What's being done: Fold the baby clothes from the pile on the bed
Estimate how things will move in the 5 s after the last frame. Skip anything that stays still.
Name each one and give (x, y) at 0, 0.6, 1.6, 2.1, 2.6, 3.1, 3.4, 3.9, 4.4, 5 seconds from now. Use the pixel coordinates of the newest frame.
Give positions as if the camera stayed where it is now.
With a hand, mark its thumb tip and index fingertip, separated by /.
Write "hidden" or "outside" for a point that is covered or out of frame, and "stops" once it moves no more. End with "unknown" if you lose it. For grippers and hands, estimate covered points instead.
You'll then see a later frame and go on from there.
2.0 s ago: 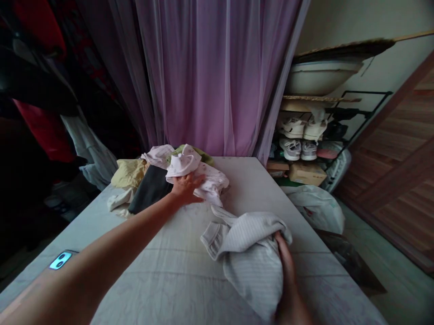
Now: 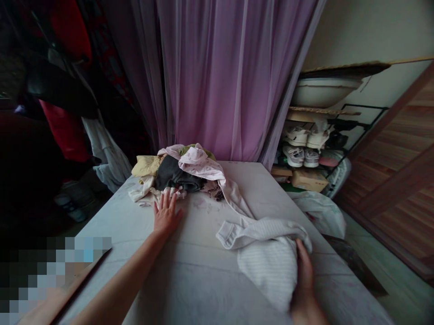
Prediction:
white ribbed baby pants: (264, 248) (227, 248) (213, 259) (194, 245) (202, 254) (222, 237) (220, 234) (225, 243) (224, 250) (227, 252)
left hand: (180, 208)/(176, 194) (203, 222)/(204, 211) (207, 203)/(201, 201) (157, 195)/(158, 193) (172, 230)/(172, 215) (188, 247)/(189, 229) (186, 258)/(187, 245) (175, 252)/(172, 253) unknown
right hand: (297, 237)/(279, 233) (228, 269)/(219, 241) (253, 270)/(235, 254) (239, 290)/(224, 269) (217, 255)/(222, 259) (275, 219)/(280, 204) (270, 243)/(269, 234) (300, 253)/(294, 248) (274, 216)/(272, 204) (272, 211)/(272, 216)

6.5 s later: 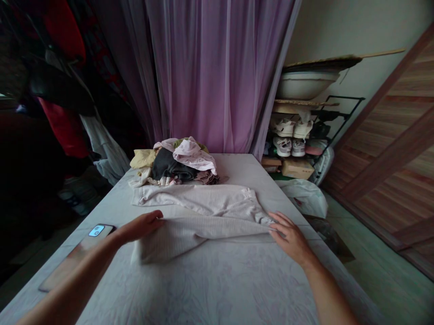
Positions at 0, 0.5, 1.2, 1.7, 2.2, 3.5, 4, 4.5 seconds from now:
left hand: (163, 223)/(161, 226) (158, 214)/(154, 216) (206, 217)/(208, 208) (205, 214)/(204, 205) (157, 206)/(159, 205) unknown
right hand: (270, 229)/(266, 229) (263, 228)/(265, 238) (257, 199)/(259, 199) (239, 203)/(237, 200) (207, 240)/(205, 225) (212, 235)/(206, 228) stops

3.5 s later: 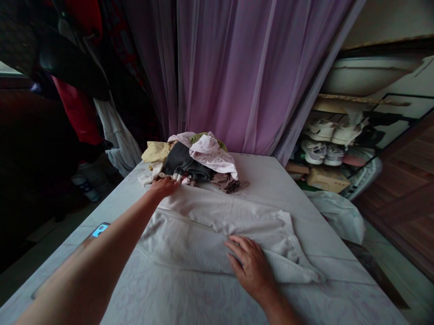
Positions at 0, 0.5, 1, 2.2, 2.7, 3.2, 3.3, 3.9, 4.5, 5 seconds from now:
right hand: (230, 254)/(224, 244) (230, 256)/(223, 245) (231, 256)/(224, 245) (246, 268)/(242, 244) (249, 267)/(248, 266) (285, 228)/(291, 232) (285, 226)/(287, 227) (294, 217)/(294, 210) (280, 252)/(273, 239) (282, 253)/(275, 253)

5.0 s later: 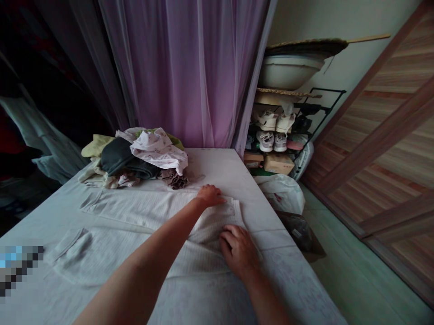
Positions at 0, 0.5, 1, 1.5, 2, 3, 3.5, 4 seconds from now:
white ribbed baby pants: (173, 233) (172, 233) (166, 233) (163, 231) (164, 235) (171, 234) stops
left hand: (225, 201)/(220, 197) (223, 196)/(222, 191) (169, 196)/(170, 191) (162, 193)/(159, 191) (99, 196)/(94, 198) (144, 201)/(147, 193) (135, 201)/(137, 189) (134, 205)/(130, 194)
right hand: (223, 238)/(218, 239) (225, 237)/(220, 237) (224, 236)/(220, 238) (225, 235)/(221, 237) (225, 235)/(222, 236) (186, 212)/(183, 204) (212, 205)/(212, 195) (188, 217)/(188, 205)

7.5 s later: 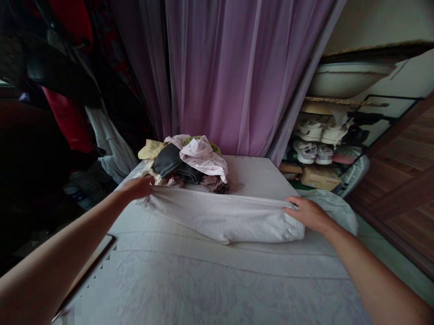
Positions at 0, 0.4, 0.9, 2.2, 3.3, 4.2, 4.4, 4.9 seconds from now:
right hand: (284, 207)/(284, 206) (307, 227)/(300, 222) (305, 227)/(299, 227) (267, 246)/(260, 241) (268, 247)/(262, 245) (307, 239)/(312, 233) (298, 232)/(303, 227) (299, 231)/(301, 228)

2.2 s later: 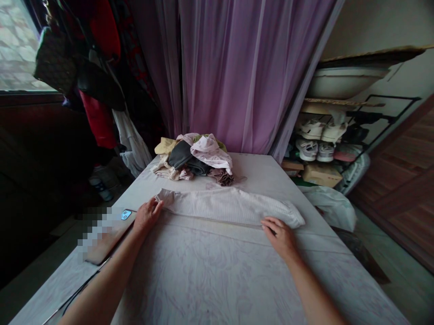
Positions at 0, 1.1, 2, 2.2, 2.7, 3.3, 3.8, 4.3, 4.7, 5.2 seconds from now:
left hand: (161, 202)/(160, 200) (179, 213)/(181, 213) (226, 228)/(230, 216) stops
right hand: (265, 226)/(260, 223) (267, 227)/(261, 226) (300, 221)/(307, 218) (293, 216)/(299, 213) (294, 215)/(297, 214) (287, 214)/(295, 217) (292, 210)/(295, 207) (267, 199)/(262, 194) (237, 187)/(230, 185) (233, 194)/(232, 194)

